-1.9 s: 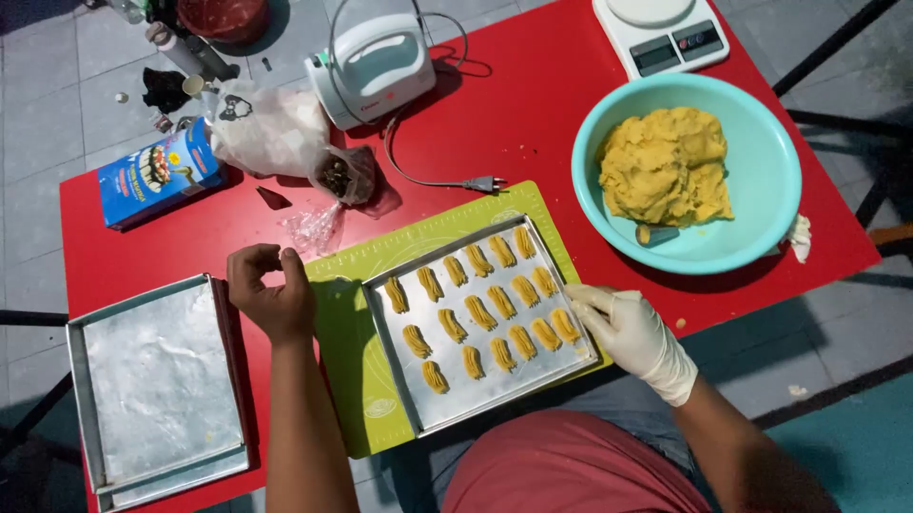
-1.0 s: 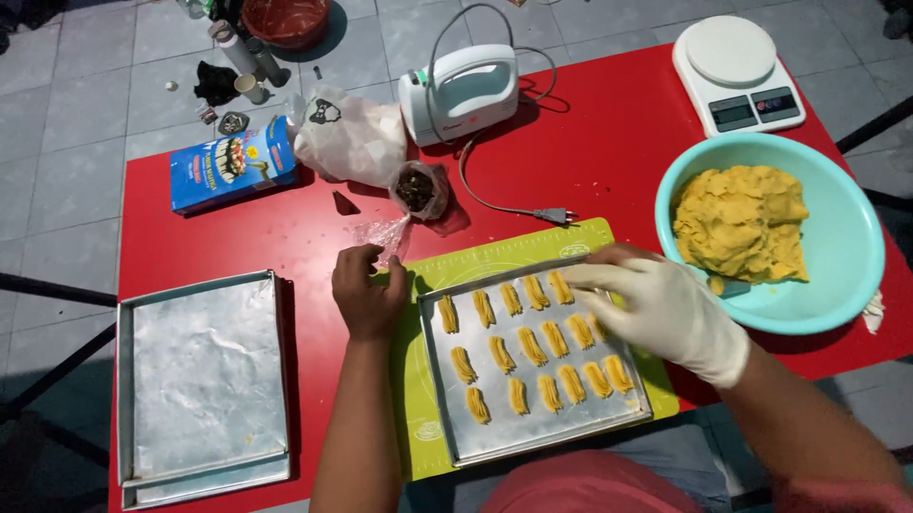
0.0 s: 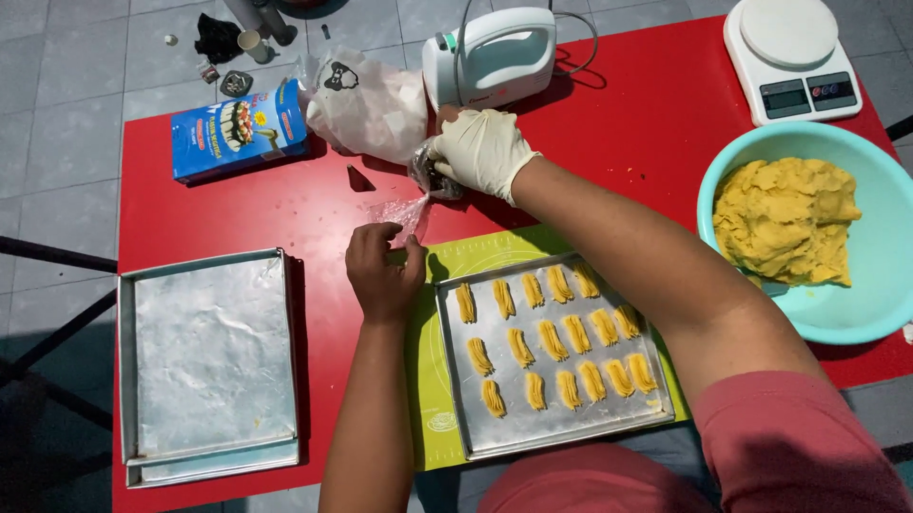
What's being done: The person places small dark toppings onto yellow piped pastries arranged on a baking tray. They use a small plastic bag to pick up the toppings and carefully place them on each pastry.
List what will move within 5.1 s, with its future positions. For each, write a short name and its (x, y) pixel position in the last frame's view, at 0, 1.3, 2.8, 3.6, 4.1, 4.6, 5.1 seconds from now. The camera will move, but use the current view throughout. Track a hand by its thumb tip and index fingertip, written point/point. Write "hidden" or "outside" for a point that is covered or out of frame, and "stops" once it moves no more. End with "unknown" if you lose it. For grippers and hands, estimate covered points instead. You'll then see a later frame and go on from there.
right hand: (436, 164)/(442, 159) (626, 285)/(637, 287) (630, 281)/(636, 279) (486, 177)/(475, 168) (435, 138)/(447, 143) (420, 143)/(432, 142) (417, 158)/(424, 150)

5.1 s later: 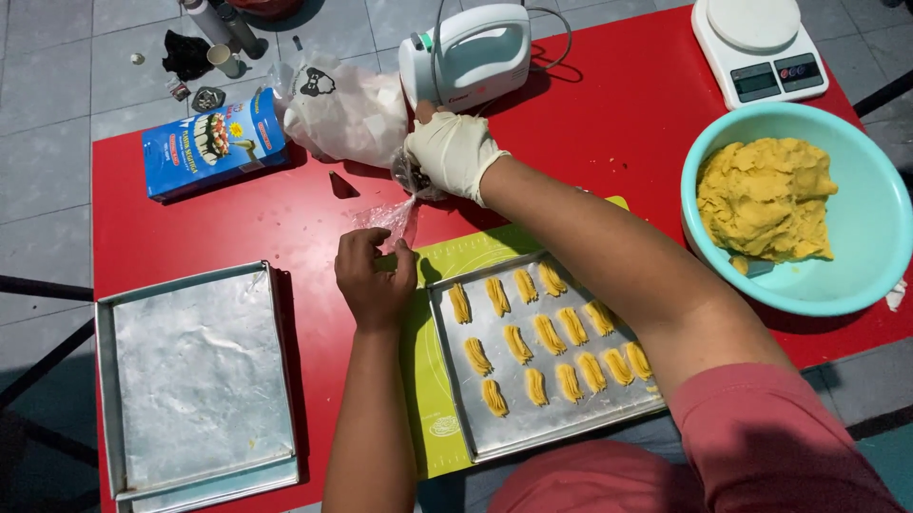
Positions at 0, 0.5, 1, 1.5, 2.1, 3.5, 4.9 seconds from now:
right hand: (400, 161)/(406, 153) (418, 176)/(419, 163) (600, 263)/(598, 252) (597, 288)/(598, 283) (597, 292)/(604, 289) (665, 180)/(648, 155) (404, 170)/(421, 157)

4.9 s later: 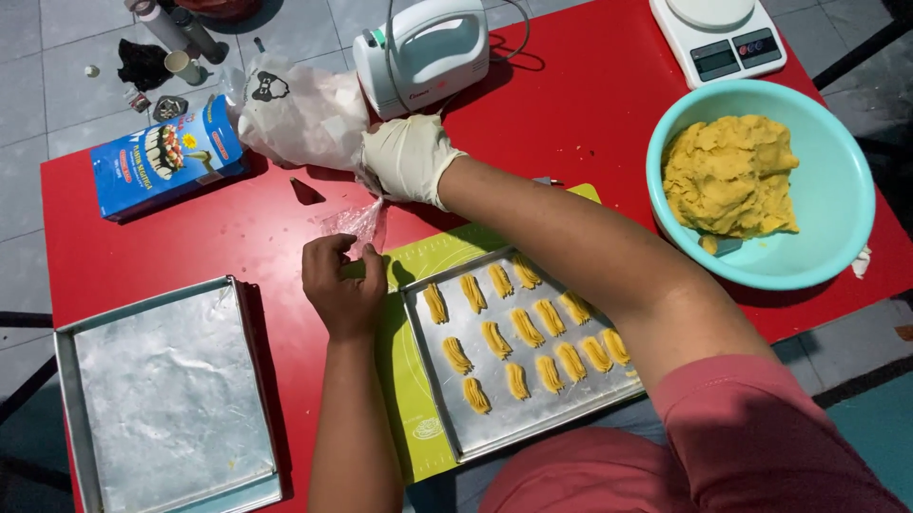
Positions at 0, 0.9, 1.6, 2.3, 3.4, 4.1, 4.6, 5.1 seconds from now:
right hand: (368, 172)/(383, 158) (390, 169)/(391, 159) (442, 194)/(446, 196) (540, 283)/(540, 284) (553, 284)/(555, 279) (543, 269)/(555, 260) (547, 278)/(554, 279) (548, 280)/(554, 273)

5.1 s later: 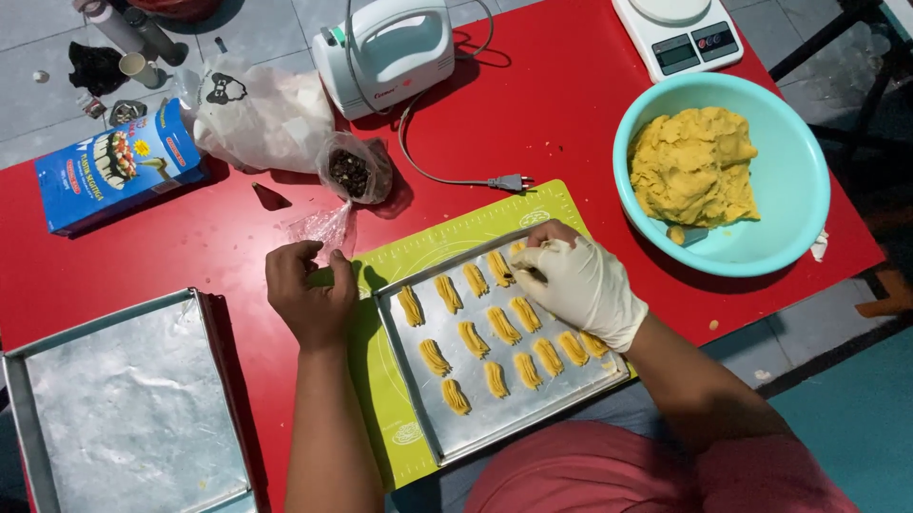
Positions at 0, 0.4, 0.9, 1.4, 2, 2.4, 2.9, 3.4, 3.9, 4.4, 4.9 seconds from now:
left hand: (332, 251)/(320, 249) (332, 251)/(319, 249) (333, 250)/(320, 248) (332, 251)/(319, 249) (333, 252)/(319, 248) (331, 251)/(319, 248) (333, 251)/(321, 250) (326, 269)/(316, 264) (347, 317)/(333, 312) (360, 320)/(346, 317) (361, 321)/(343, 315)
right hand: (522, 276)/(528, 269) (520, 285)/(528, 284) (517, 285)/(525, 280) (513, 283)/(520, 277) (513, 290)/(519, 276) (520, 292)/(517, 285) (594, 265)/(579, 255) (617, 269)/(606, 282) (612, 282)/(598, 293) (623, 277)/(606, 289) (620, 275)/(599, 276)

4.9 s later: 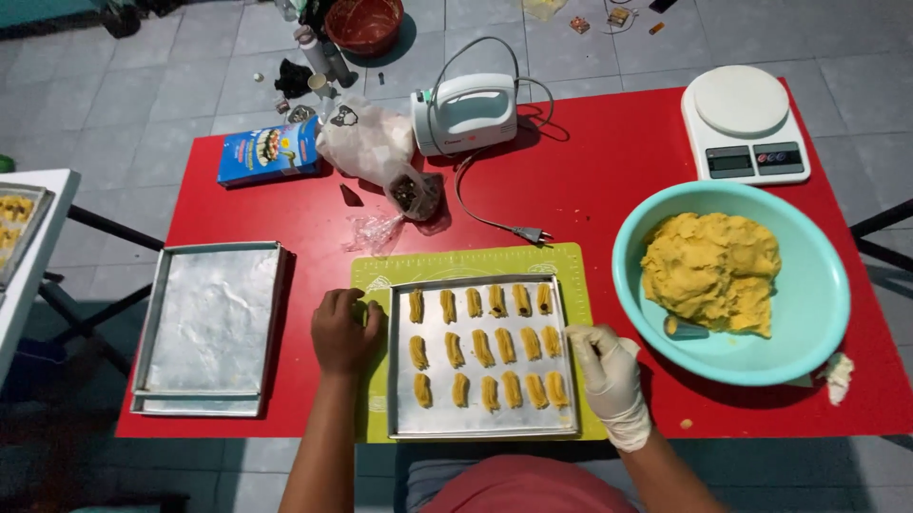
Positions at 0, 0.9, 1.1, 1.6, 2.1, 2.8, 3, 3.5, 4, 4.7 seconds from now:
left hand: (372, 305)/(362, 296) (393, 234)/(396, 230) (392, 241)/(376, 230) (405, 236)/(391, 224) (401, 237)/(388, 213) (403, 238)/(384, 206) (403, 239)/(385, 207) stops
right hand: (581, 337)/(568, 335) (575, 328)/(571, 315) (579, 329)/(572, 317) (420, 233)/(418, 226) (419, 210)/(424, 201) (406, 210)/(415, 204) (406, 210)/(413, 206) (433, 246)/(438, 249) (479, 312)/(483, 307) (483, 310)/(486, 306)

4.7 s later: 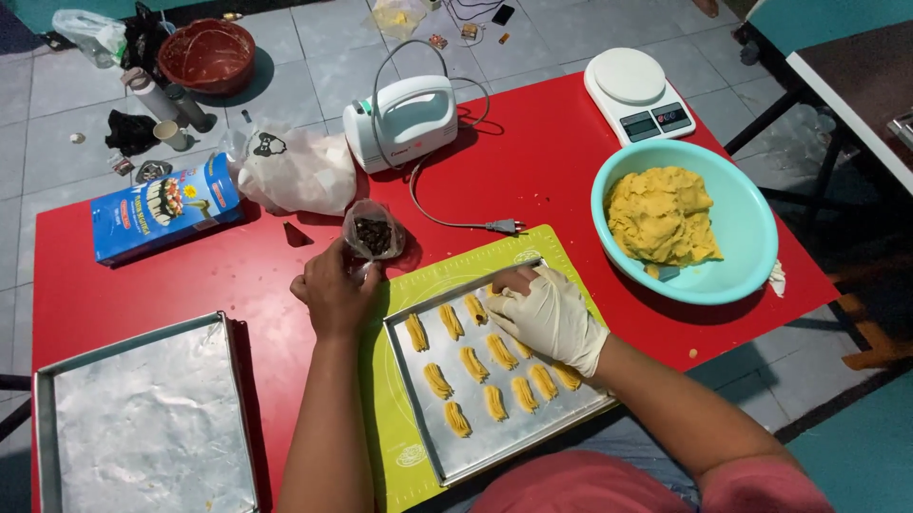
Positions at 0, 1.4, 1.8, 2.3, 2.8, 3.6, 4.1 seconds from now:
right hand: (495, 313)/(498, 307) (481, 315)/(492, 312) (493, 328)/(496, 319) (494, 328)/(489, 321) (408, 257)/(401, 255) (359, 217)/(367, 216) (358, 236)/(375, 225)

